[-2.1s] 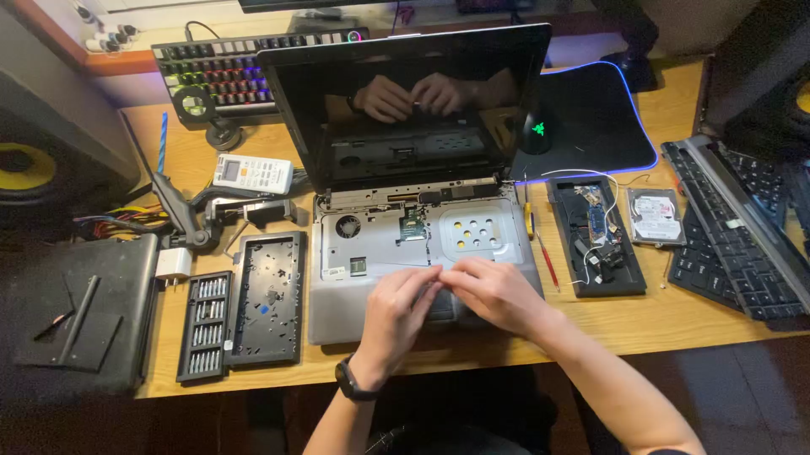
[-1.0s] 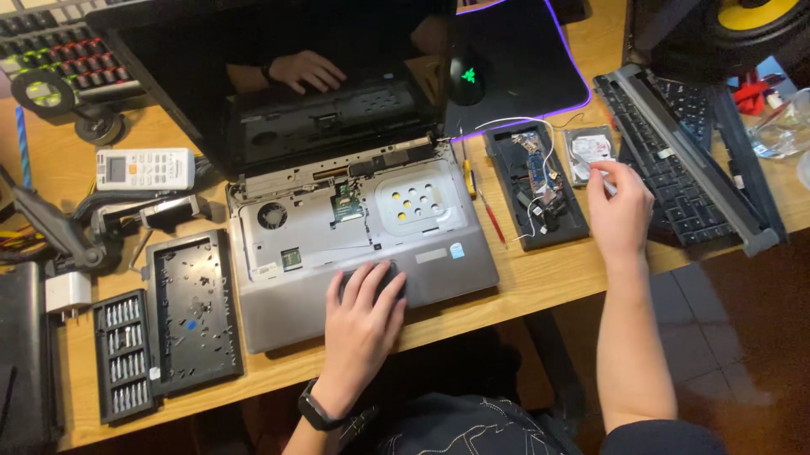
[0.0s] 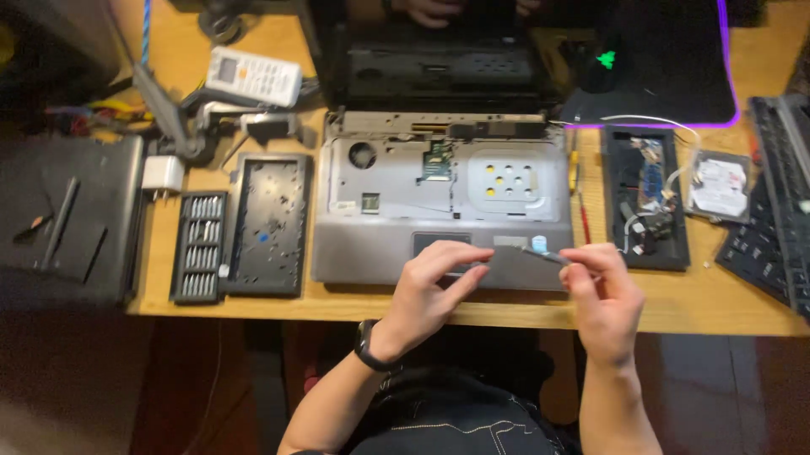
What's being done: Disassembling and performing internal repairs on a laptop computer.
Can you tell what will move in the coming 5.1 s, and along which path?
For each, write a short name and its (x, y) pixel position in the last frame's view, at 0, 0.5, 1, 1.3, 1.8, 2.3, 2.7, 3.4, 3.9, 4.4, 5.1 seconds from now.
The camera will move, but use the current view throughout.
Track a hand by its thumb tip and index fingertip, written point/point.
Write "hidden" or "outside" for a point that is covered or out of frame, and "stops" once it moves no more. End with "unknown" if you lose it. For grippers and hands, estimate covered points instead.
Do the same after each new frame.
silver precision screwdriver: (548, 257) (504, 271) (551, 241) (556, 231) (552, 236) (550, 235) (530, 256) (494, 258) (495, 262) (526, 257) (560, 91)
small screwdriver bit: hidden hidden hidden hidden hidden (323, 215) (395, 225) (457, 253) (458, 258) (471, 258) (506, 113)
left hand: (482, 274)/(485, 252) (461, 271)/(467, 261) (351, 232)/(348, 217) (267, 198)/(262, 186) (263, 195)/(259, 193) (307, 222)/(328, 214) (380, 226)/(403, 229) (444, 257)/(452, 250) (449, 262)/(456, 251) (470, 267)/(471, 253) (496, 182)/(475, 133)
right hand: (572, 265)/(567, 255) (525, 267)/(515, 261) (571, 253)/(563, 248) (579, 241)/(573, 239) (573, 244)/(566, 238) (576, 237)/(566, 237) (551, 258)/(548, 253) (521, 265)/(521, 253) (510, 269)/(519, 258) (515, 265)/(507, 255) (543, 91)/(543, 91)

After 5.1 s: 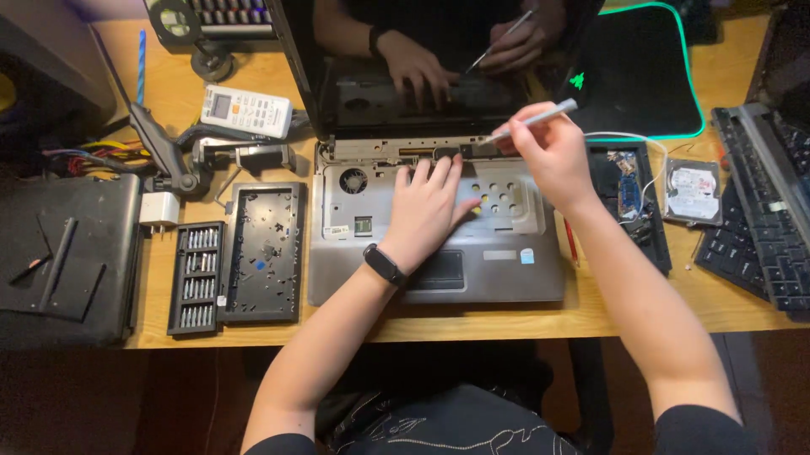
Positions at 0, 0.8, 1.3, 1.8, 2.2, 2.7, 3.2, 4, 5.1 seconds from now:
silver precision screwdriver: (534, 120) (502, 110) (489, 109) (486, 111) (487, 114) (555, 114) (532, 133) (537, 133) (506, 128)
black laptop speaker bar: (478, 150) (478, 150) (478, 150) (478, 150) (478, 150) (490, 145) (488, 139) (497, 138) (483, 133)
small screwdriver bit: (485, 142) (471, 139) (469, 134) (468, 131) (465, 135) (535, 162) hidden hidden hidden
left hand: (479, 206)/(457, 160) (477, 190)/(460, 153) (462, 157)/(459, 141) (467, 150)/(465, 135) (456, 177)/(454, 167) (441, 153)/(445, 148) (452, 151)/(453, 140) (457, 148)/(456, 143) (462, 142)/(463, 108)
right hand: (519, 121)/(519, 120) (487, 117)/(490, 115) (475, 127)/(476, 118) (480, 120)/(484, 109) (482, 105)/(511, 98) (553, 85)/(547, 99) (516, 148)/(527, 125) (513, 155)/(526, 126) (483, 154)/(487, 126)

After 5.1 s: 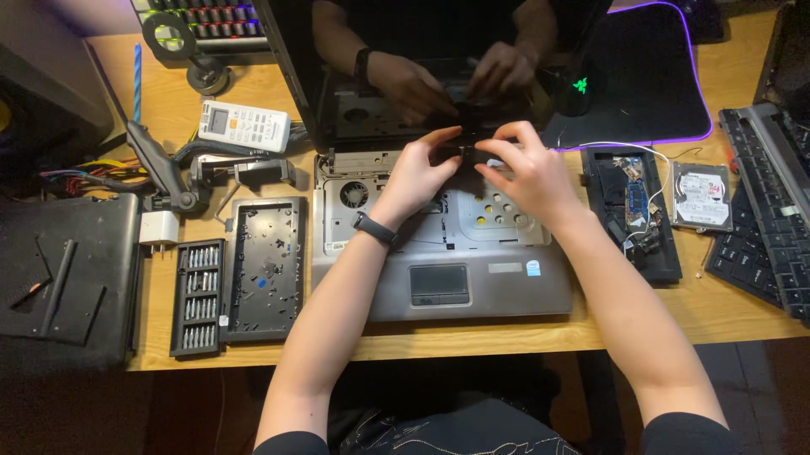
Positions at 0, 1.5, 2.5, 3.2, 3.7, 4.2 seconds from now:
silver precision screwdriver: (500, 147) (556, 148) (510, 319) (553, 306) (563, 291) (569, 277)
black laptop speaker bar: (478, 152) (495, 162) (475, 164) stops
left hand: (458, 160)/(458, 126) (455, 177)/(460, 163) (462, 312)/(464, 316) (420, 326)/(418, 323) (289, 297)/(271, 299) (222, 290)/(212, 297)
right hand: (478, 172)/(482, 145) (532, 158)/(537, 155) (480, 319)/(481, 306) (576, 285)/(527, 291) (572, 270)/(541, 288) (570, 260)/(560, 265)

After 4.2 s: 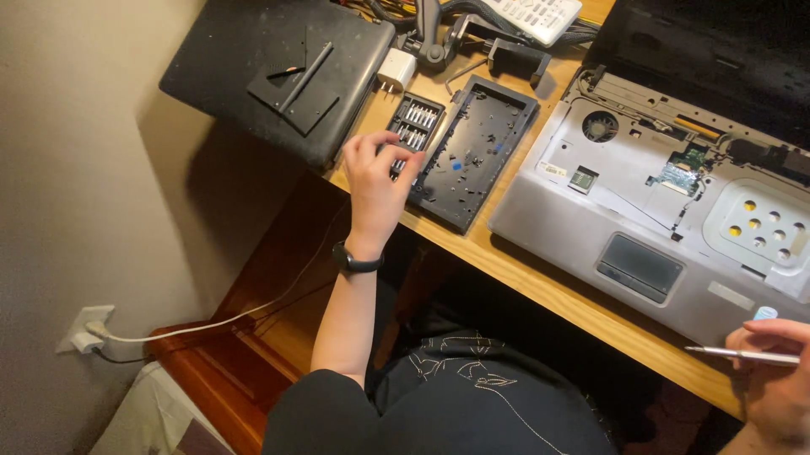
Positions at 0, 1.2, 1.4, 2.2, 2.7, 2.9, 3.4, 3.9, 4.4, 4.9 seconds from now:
left hand: (418, 157)/(408, 159) (449, 144)/(446, 135) (423, 147)/(434, 128) (435, 142)/(441, 123) (443, 122)/(442, 121) (447, 123)/(445, 120) (439, 117)/(458, 116) (439, 130)/(432, 126) (400, 173)/(401, 153) (410, 198)/(414, 182)
right hand: (783, 341)/(754, 337) (783, 342)/(732, 348) (789, 345)/(736, 350) (774, 336)/(726, 342) (772, 332)/(720, 334) (771, 333)/(721, 333) (772, 336)/(726, 342) (778, 338)/(731, 346) (794, 348)/(745, 350) (795, 355)/(743, 358)

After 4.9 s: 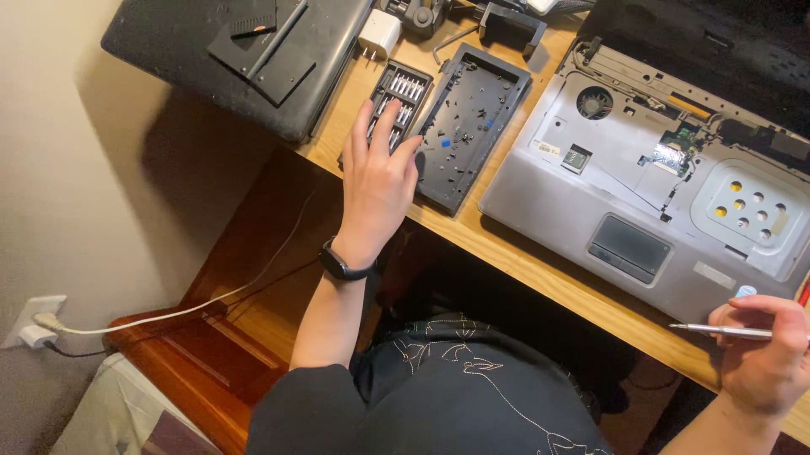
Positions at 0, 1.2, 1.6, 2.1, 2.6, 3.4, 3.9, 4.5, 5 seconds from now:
silver precision screwdriver: (749, 332) (753, 338) (755, 342) (756, 343) (750, 342) (753, 351) (702, 351) (713, 351) (701, 351)
small screwdriver bit: hidden hidden hidden (481, 171) hidden hidden (627, 314) (641, 306) (637, 303)
left hand: (411, 158)/(416, 140) (425, 133)/(422, 131) (449, 137)/(441, 132) (461, 156)/(484, 168) (552, 255)/(567, 257) (594, 305)/(604, 299) (609, 318)/(621, 314) (623, 302)/(630, 296) (623, 297)/(629, 297)
right hand: (791, 322)/(737, 325) (794, 324)/(742, 330) (798, 328)/(742, 332) (795, 328)/(741, 331) (788, 325)/(735, 330) (799, 351)/(746, 343) (728, 361)/(680, 336) (724, 348)/(680, 331) (691, 342)/(675, 334)

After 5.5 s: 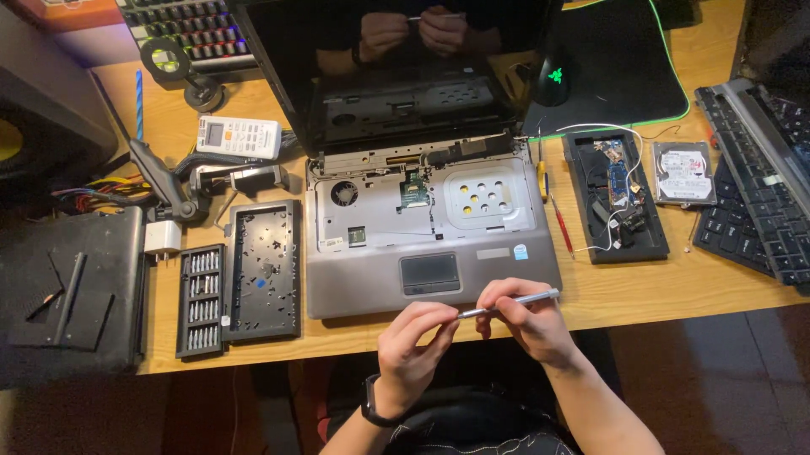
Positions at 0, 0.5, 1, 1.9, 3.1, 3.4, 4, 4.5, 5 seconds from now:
silver precision screwdriver: (509, 303) (546, 274) (581, 146) (501, 133) (470, 130) (468, 131) (467, 137) hidden hidden
small screwdriver bit: (457, 316) (489, 285) (511, 149) (466, 155) (450, 155) (453, 153) hidden hidden hidden
left hand: (456, 320)/(451, 311) (472, 308)/(459, 267) (496, 201)/(488, 160) (509, 216)/(478, 185) (509, 211)/(479, 185) (512, 207)/(484, 186) (514, 203)/(488, 171) stops
right hand: (500, 302)/(487, 307) (541, 271)/(524, 277) (576, 131)/(561, 145) (480, 127)/(482, 141) (455, 143)/(463, 131) (474, 136)/(465, 125) (464, 133)/(476, 119) (458, 132)/(479, 120) (454, 133)/(477, 121)

